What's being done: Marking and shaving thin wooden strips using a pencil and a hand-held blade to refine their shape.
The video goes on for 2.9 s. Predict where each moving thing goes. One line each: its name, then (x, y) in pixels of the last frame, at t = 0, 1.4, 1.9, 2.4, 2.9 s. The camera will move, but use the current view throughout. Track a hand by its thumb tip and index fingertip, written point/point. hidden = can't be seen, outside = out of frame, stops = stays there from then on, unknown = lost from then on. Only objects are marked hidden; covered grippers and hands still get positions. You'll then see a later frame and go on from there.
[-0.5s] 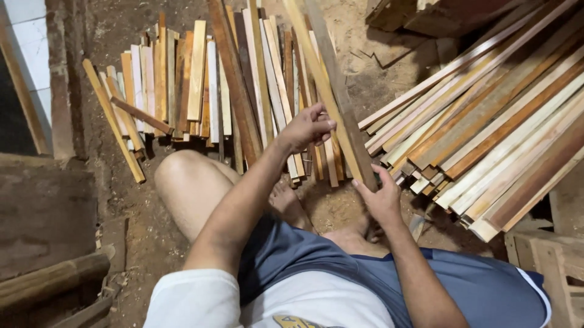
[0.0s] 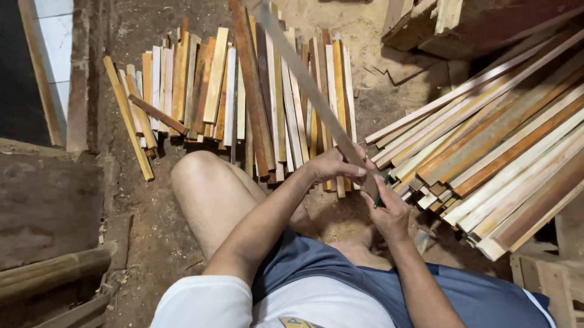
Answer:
pair of long thin wooden strips: (318, 102) (306, 94) (293, 87) (320, 99) (329, 100)
dark green pencil: (378, 200) (393, 181) (409, 177) (411, 171) (391, 154)
left hand: (366, 171)/(367, 160) (368, 171)/(369, 153) (357, 146)/(354, 128) (375, 173)/(377, 154) (368, 181)/(374, 165)
right hand: (361, 192)/(375, 177) (380, 169)/(373, 169) (394, 167)/(390, 166) (407, 159)/(397, 156) (376, 143)/(369, 145)

